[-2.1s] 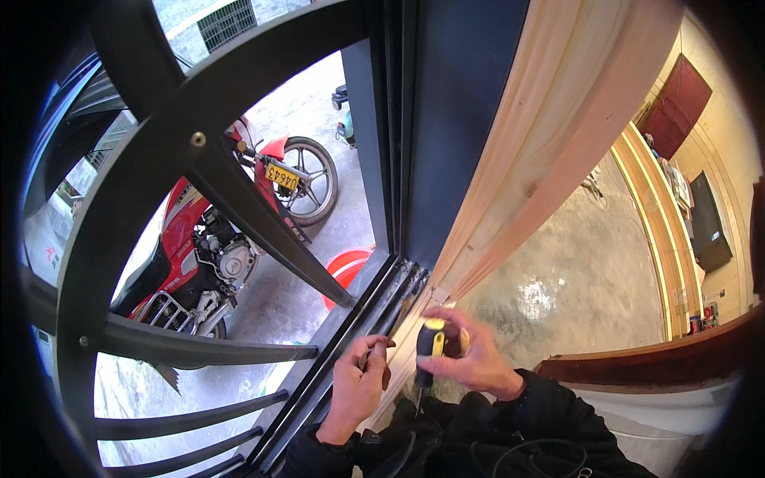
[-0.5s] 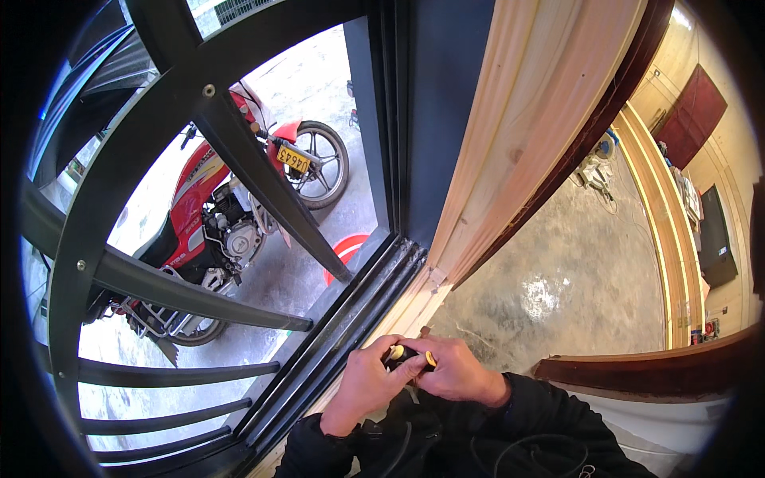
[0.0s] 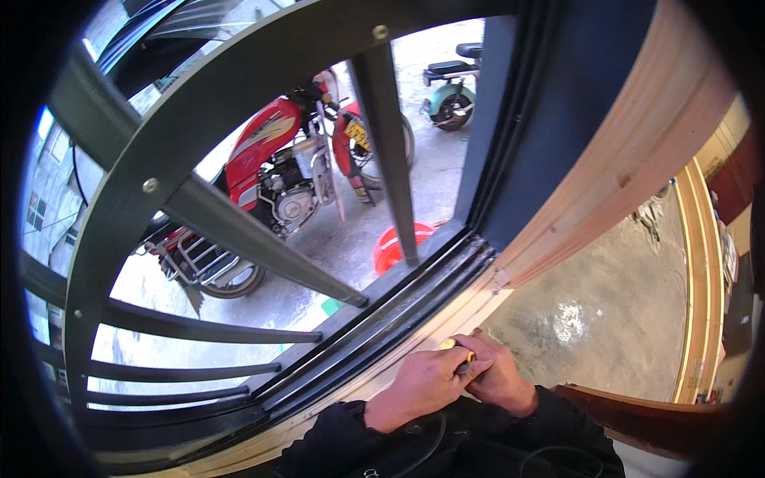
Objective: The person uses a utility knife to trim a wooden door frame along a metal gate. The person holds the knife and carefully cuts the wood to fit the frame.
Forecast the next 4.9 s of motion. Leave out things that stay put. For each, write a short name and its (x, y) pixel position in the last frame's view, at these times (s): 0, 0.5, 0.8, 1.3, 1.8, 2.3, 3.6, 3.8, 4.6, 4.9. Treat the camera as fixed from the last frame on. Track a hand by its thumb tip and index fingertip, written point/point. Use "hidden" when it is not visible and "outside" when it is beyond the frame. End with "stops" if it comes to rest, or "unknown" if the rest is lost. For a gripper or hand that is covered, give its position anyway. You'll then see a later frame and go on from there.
black and yellow screwdriver: (452, 348) (454, 353) (450, 376) (444, 379) (444, 374) (478, 334) (495, 334) (495, 331) (493, 338) (498, 338)
small yellow-handled paintbrush: (469, 357) (461, 363) (452, 365) (443, 366) (414, 293) (454, 362) (484, 361) stops
flat dark metal blade: (461, 369) (437, 380) (412, 367) (391, 363) (353, 310) hidden (444, 357) (444, 353) (437, 268) (454, 256)
left hand: (483, 367)/(465, 364) (458, 361)/(451, 367) (435, 350)/(422, 369) (410, 347)/(397, 371) (366, 288)/(376, 317) (440, 338)/(432, 362) (438, 375)/(434, 357) (430, 373)/(422, 361) (425, 279)/(415, 284) (441, 265)/(432, 272)
right hand: (450, 369)/(450, 338) (445, 377)/(446, 353) (447, 391)/(445, 369) (440, 398)/(436, 381) (443, 389)/(442, 372) (462, 344)/(470, 330) (467, 341)/(472, 341) (470, 334)/(475, 336) (469, 342)/(473, 341) (472, 343)/(478, 341)

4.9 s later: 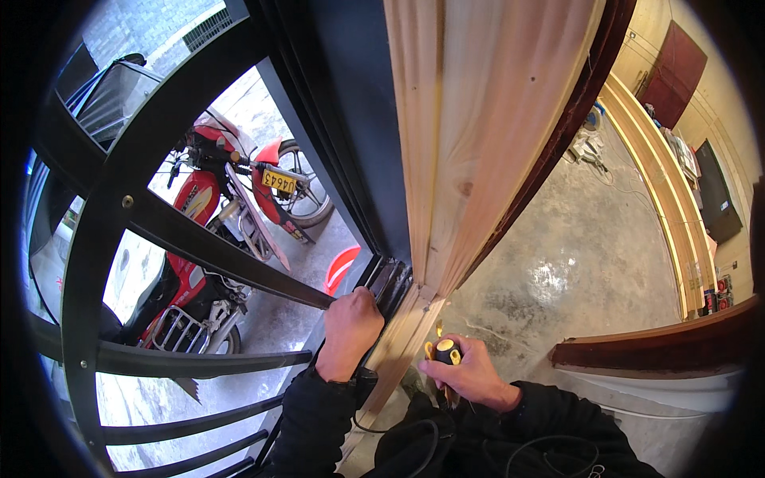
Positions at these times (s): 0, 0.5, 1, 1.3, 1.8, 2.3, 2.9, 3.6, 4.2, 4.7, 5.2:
black and yellow screwdriver: (447, 350) (444, 351) (441, 352) (438, 353) (441, 354) (441, 353) (440, 351) (438, 349) (432, 329) (442, 332) (441, 333)
small yellow-handled paintbrush: (441, 380) (440, 380) (437, 381) (434, 383) (436, 384) (436, 383) (435, 382) (433, 379) (430, 362) (439, 366) (440, 368)
flat dark metal blade: (380, 283) (379, 284) (378, 287) (374, 292) (370, 295) (379, 286) (380, 284) (383, 283) (378, 308) (410, 311) (410, 311)
left hand: (370, 296)/(364, 305) (369, 294)/(363, 306) (366, 297)/(359, 309) (362, 301)/(357, 314) (358, 305)/(357, 320) (371, 300)/(366, 313) (371, 295)/(364, 309) (371, 296)/(365, 310) (368, 317)/(370, 337) (395, 326)/(386, 339) (396, 328)/(387, 340)
right hand: (420, 364)/(428, 359) (419, 364)/(426, 358) (417, 363)/(422, 357) (414, 366)/(422, 361) (415, 368)/(424, 361) (415, 367)/(425, 362) (415, 362)/(421, 358) (413, 362)/(422, 355) (410, 341)/(419, 341) (418, 343)/(427, 343) (417, 344)/(427, 344)

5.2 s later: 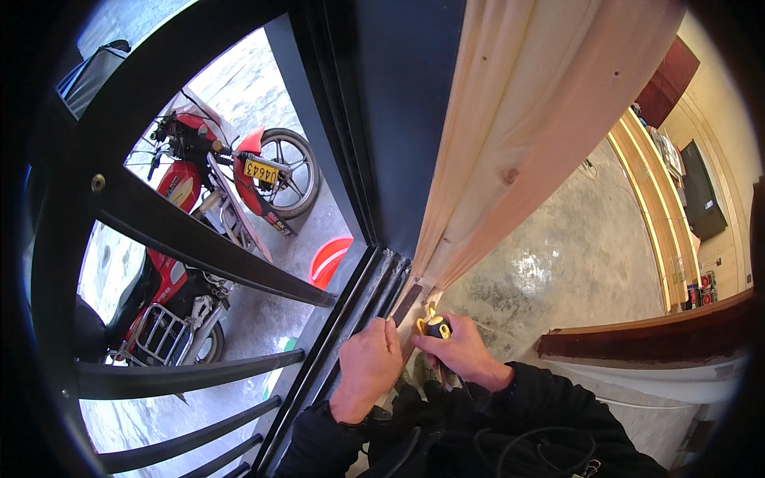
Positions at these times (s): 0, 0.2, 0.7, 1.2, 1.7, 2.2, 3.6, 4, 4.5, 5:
black and yellow screwdriver: (438, 326) (442, 333) (439, 338) (435, 338) (433, 336) (404, 359) (381, 370) (412, 397) (462, 337) (427, 315)
small yellow-handled paintbrush: (438, 362) (442, 367) (442, 372) (439, 371) (436, 370) hidden (372, 369) (373, 377) stops
flat dark metal blade: (405, 305) (385, 301) (383, 310) (386, 305) (386, 307) (354, 316) (351, 333) (358, 333) (376, 321) (370, 317)
left hand: (392, 322)/(382, 335) (374, 316)/(366, 329) (371, 328)/(362, 340) (376, 321)/(366, 334) (376, 324)/(365, 338) (342, 332)/(334, 345) (332, 345)/(324, 359) (346, 347)/(336, 358) (366, 337)/(353, 345) (362, 332)/(353, 344)
right hand: (414, 338)/(423, 338) (417, 345)/(425, 343) (415, 351)/(424, 349) (413, 351)/(420, 348) (410, 351)/(418, 347) (393, 370)/(398, 358) (366, 417)/(352, 404) (388, 405)/(384, 373) (451, 351)/(468, 324) (423, 330)/(428, 303)

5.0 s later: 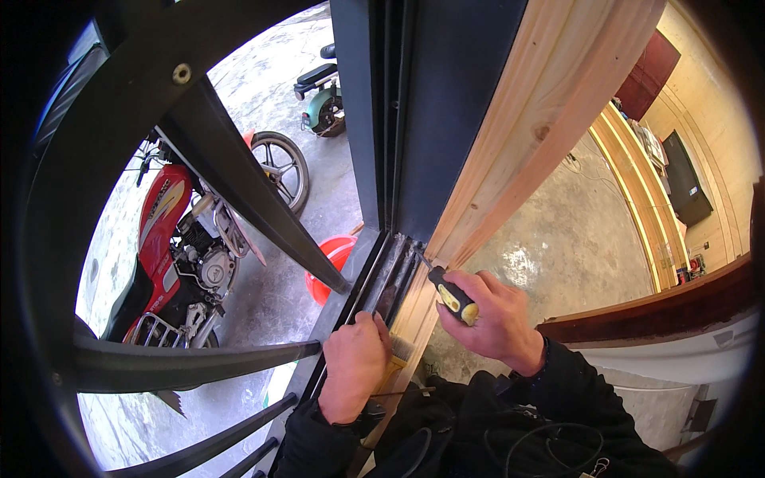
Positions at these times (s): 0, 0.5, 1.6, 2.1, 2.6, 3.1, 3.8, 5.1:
black and yellow screwdriver: (448, 290) (430, 297) (446, 302) (450, 290) (450, 290) (455, 293) (475, 306) (464, 307)
flat dark metal blade: (385, 302) (386, 304) (387, 294) (397, 269) (400, 262) (398, 268) (403, 292) (416, 286)
left hand: (378, 318)/(368, 332) (382, 320)/(372, 335) (381, 307)/(369, 321) (392, 283)/(381, 295) (395, 276)/(384, 289) (393, 283)/(379, 293) (390, 309)/(375, 321) (410, 309)/(397, 319)
right hand: (444, 307)/(449, 278) (427, 310)/(429, 283) (442, 314)/(448, 286) (446, 306)/(452, 275) (445, 306)/(451, 273) (450, 311)/(458, 279) (474, 324)/(481, 293) (461, 331)/(463, 302)

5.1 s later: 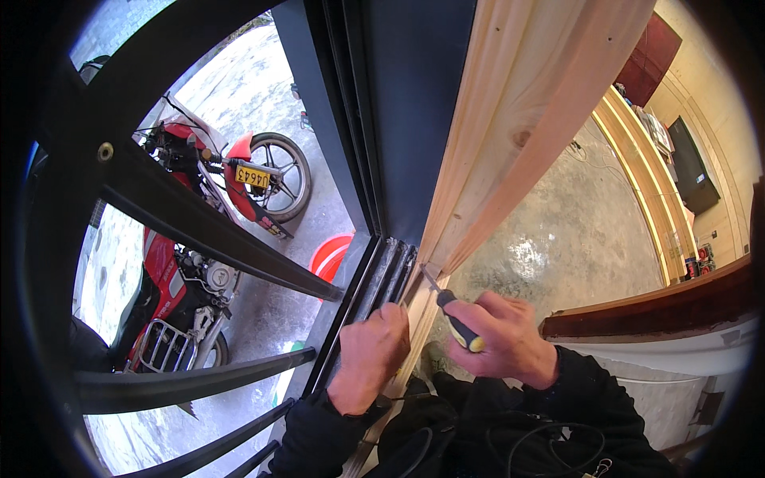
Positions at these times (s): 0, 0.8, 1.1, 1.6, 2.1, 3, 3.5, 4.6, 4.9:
black and yellow screwdriver: (455, 315) (439, 302) (438, 301) (436, 310) (427, 303) (453, 315) (434, 301) (485, 328) (455, 339)
flat dark metal blade: (410, 292) (399, 282) (401, 281) (400, 282) (404, 275) (395, 294) (404, 274) (404, 294) (346, 331)
left hand: (404, 315)/(391, 325) (390, 299)/(380, 313) (393, 299)/(381, 313) (391, 298)/(380, 311) (398, 294)/(388, 308) (383, 307)/(373, 322) (395, 293)/(389, 303) (388, 315)/(374, 329) (347, 368)/(333, 372)
right hand: (453, 340)/(454, 311) (439, 326)/(436, 298) (436, 327)/(435, 299) (433, 333)/(435, 308) (428, 329)/(426, 305) (449, 337)/(451, 307) (430, 324)/(429, 296) (465, 335)/(483, 323) (432, 354)/(443, 338)

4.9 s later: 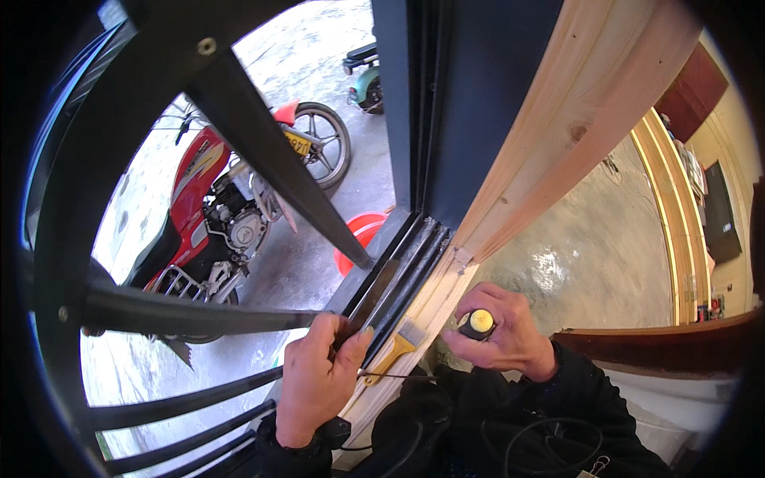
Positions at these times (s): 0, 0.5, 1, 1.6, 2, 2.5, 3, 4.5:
black and yellow screwdriver: (477, 324) (417, 393) (401, 407) (389, 398) (378, 410) (361, 427) (360, 423) (362, 413)
small yellow-handled paintbrush: (396, 349) (396, 349) (403, 358) (419, 392) (403, 412) (383, 436) (385, 427) (386, 284)
flat dark metal blade: (373, 298) (380, 352) (378, 390) (375, 380) (354, 391) (340, 414) (340, 407) (343, 399)
left hand: (367, 334)/(352, 336) (380, 379)/(396, 385) (389, 419)/(397, 409) (406, 415)/(390, 395) (390, 424)/(363, 404) (373, 437)/(352, 420) (378, 431)/(357, 421) (374, 420)/(357, 416)
right hand: (451, 335)/(465, 321) (415, 416)/(396, 379) (395, 361)/(394, 349) (372, 371)/(376, 362) (355, 392)/(361, 390) (352, 418)/(354, 419) (358, 419)/(371, 425) (390, 279)/(386, 271)

